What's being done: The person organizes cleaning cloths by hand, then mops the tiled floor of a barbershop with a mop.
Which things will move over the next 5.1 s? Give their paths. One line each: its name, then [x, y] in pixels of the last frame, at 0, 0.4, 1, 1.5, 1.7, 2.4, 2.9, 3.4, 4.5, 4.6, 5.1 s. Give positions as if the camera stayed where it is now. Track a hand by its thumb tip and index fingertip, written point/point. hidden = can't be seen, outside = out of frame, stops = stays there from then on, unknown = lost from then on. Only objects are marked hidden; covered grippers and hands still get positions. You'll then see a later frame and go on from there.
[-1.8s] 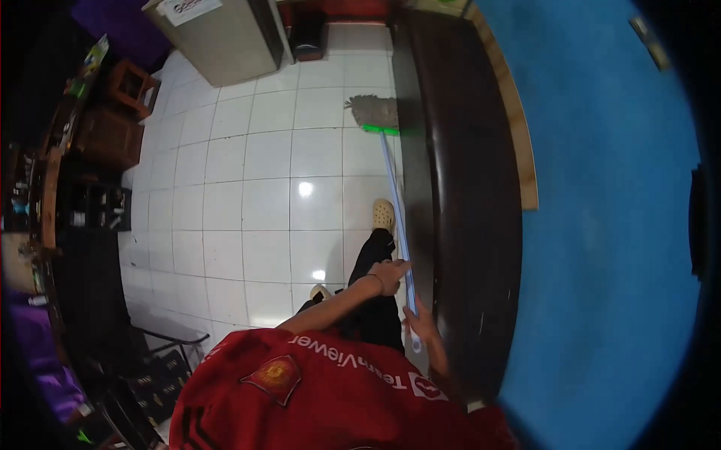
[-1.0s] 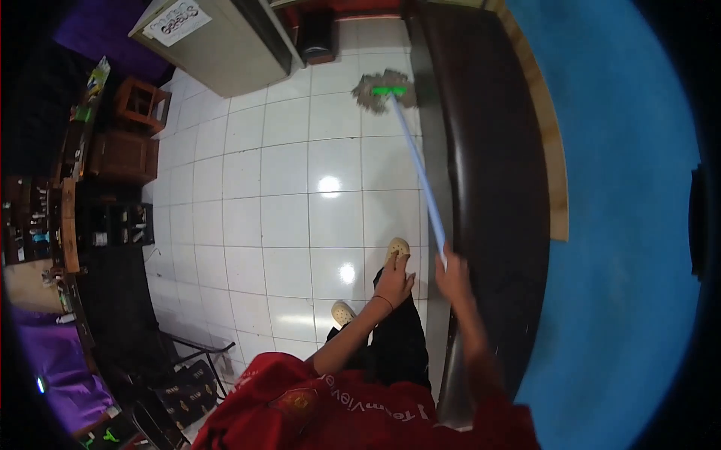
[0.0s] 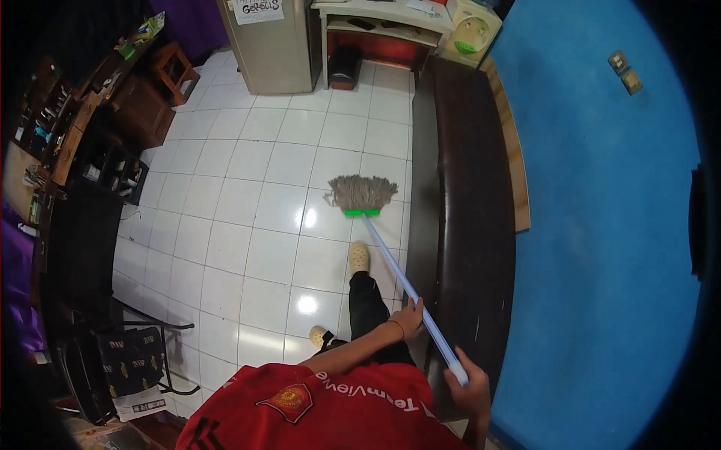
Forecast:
string mop with blue handle: [399, 273] [390, 208] [334, 115] [320, 277] [313, 277] [246, 116] [222, 261] [204, 209] [140, 250] [139, 256] [146, 143]
left hand: [420, 327]/[419, 295] [408, 297]/[397, 276] [345, 243]/[333, 238] [353, 315]/[350, 294] [346, 317]/[347, 298] [231, 248]/[231, 246] [237, 295]/[237, 281] [221, 269]/[224, 251] [149, 265]/[152, 252] [152, 271]/[155, 257] [143, 222]/[145, 216]
right hand: [446, 370]/[455, 347] [446, 289]/[453, 279] [343, 164]/[347, 154] [378, 357]/[386, 334] [359, 366]/[368, 349] [255, 152]/[263, 147] [261, 348]/[269, 326] [215, 266]/[224, 255] [150, 309]/[160, 299] [144, 314]/[153, 309] [153, 154]/[160, 150]

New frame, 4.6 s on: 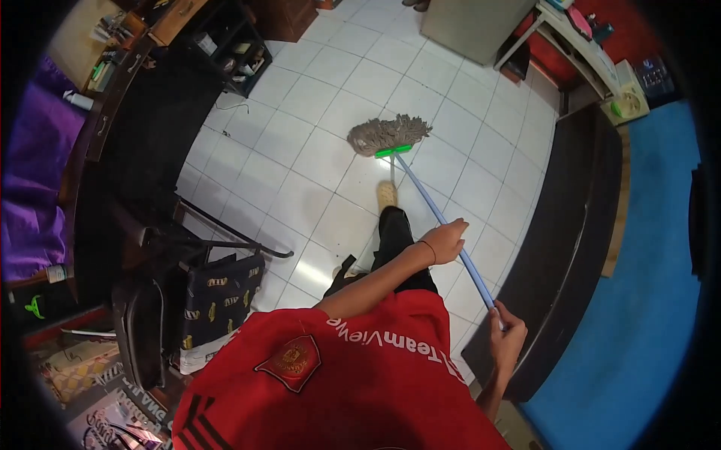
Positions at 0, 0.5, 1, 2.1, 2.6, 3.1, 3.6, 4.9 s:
string mop with blue handle: [436, 211] [395, 44] [343, 27] [306, 47] [317, 110] [267, 88] [316, 164] [318, 182]
left hand: [460, 239]/[465, 222] [385, 146]/[381, 137] [341, 112]/[338, 118] [327, 108]/[301, 94] [363, 158]/[370, 149] [300, 115]/[303, 108] [369, 205]/[369, 195] [375, 242]/[373, 230]
right hand: [496, 307]/[500, 299] [433, 71]/[437, 72] [352, 59]/[356, 60] [329, 86]/[333, 79] [372, 154]/[379, 146] [301, 116]/[307, 106] [398, 232]/[408, 219] [403, 273]/[414, 267]

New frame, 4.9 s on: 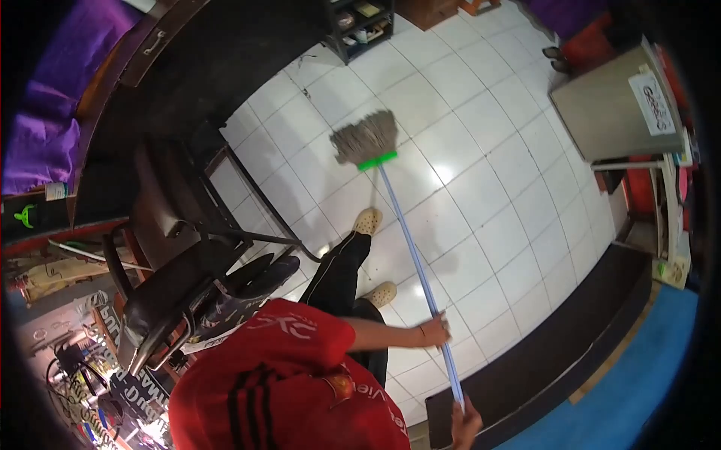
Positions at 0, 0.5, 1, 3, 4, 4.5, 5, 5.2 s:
string mop with blue handle: [415, 254] [428, 226] [366, 150] [413, 294] [408, 311] [466, 242] [386, 321] [418, 297]
left hand: [439, 342]/[443, 331] [447, 301]/[452, 284] [369, 196]/[377, 183] [390, 369]/[389, 366] [374, 396]/[373, 394] [438, 257]/[440, 252] [344, 414]/[343, 413] [382, 360]/[381, 358]
right hand: [459, 405]/[467, 399] [483, 355]/[487, 353] [390, 229]/[398, 224] [388, 412]/[387, 412] [368, 445]/[362, 443] [429, 319]/[429, 314] outside [347, 394]/[350, 393]

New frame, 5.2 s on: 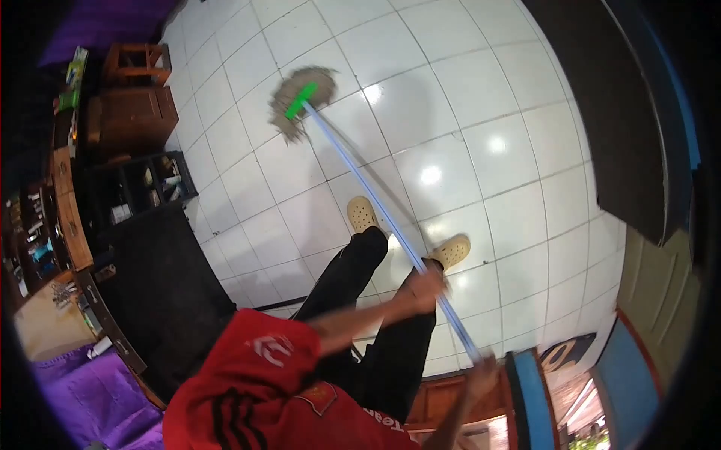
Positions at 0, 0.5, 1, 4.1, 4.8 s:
string mop with blue handle: [375, 202] [434, 219] [466, 253] [504, 215] [589, 222]
left hand: [441, 294]/[440, 293] [475, 291]/[473, 290] [500, 341]/[497, 343] [527, 356]/[524, 357] [591, 325]/[589, 321]
right hand: [474, 359]/[479, 352] [527, 356]/[527, 348] [532, 403]/[534, 403] [510, 421]/[509, 418] [601, 369]/[599, 368]

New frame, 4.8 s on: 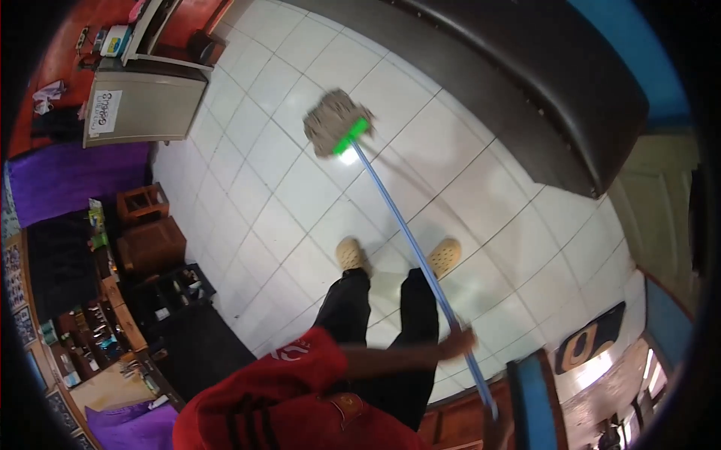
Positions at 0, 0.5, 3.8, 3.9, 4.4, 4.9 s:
string mop with blue handle: [413, 242] [402, 205] [451, 139] [391, 94] [368, 100] [322, 103]
left hand: [469, 348]/[463, 344] [473, 301]/[471, 299] [547, 213]/[545, 207] [461, 135]/[457, 127] [486, 185]/[482, 183] [408, 175]/[405, 175]
right hand: [487, 404]/[492, 401] [504, 364]/[505, 368] [606, 301]/[606, 307] [523, 196]/[524, 184] [486, 193]/[476, 167] [399, 181]/[391, 162]

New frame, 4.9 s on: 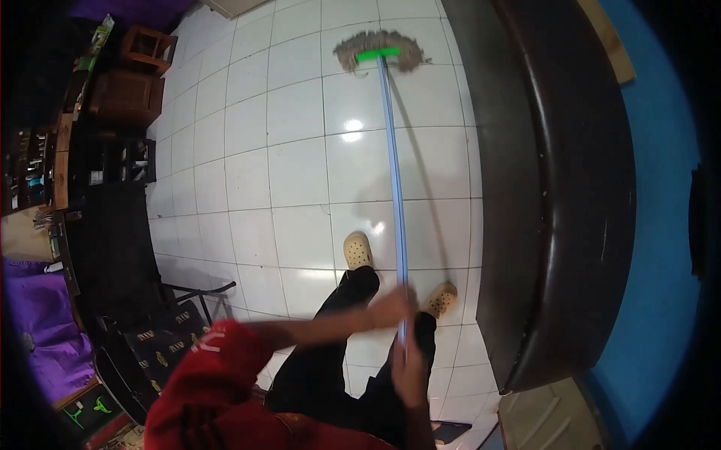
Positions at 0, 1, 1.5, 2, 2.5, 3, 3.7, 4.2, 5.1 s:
string mop with blue handle: [395, 180] [363, 127] [404, 232] [414, 277] [374, 199] [380, 252] [349, 316] [310, 305] [281, 310]
left hand: [405, 315]/[403, 311] [381, 230]/[374, 225] [433, 387]/[430, 386] [445, 392]/[443, 390] [405, 277]/[408, 262] [404, 380]/[414, 369] [373, 411]/[372, 409] [333, 400]/[340, 392] [274, 434]/[277, 433]
right hand: [400, 345]/[407, 321] [356, 275]/[356, 279] [411, 430]/[429, 405] outside [425, 374]/[429, 356] outside outside/[377, 446] [333, 434]/[345, 428] outside/[281, 447]

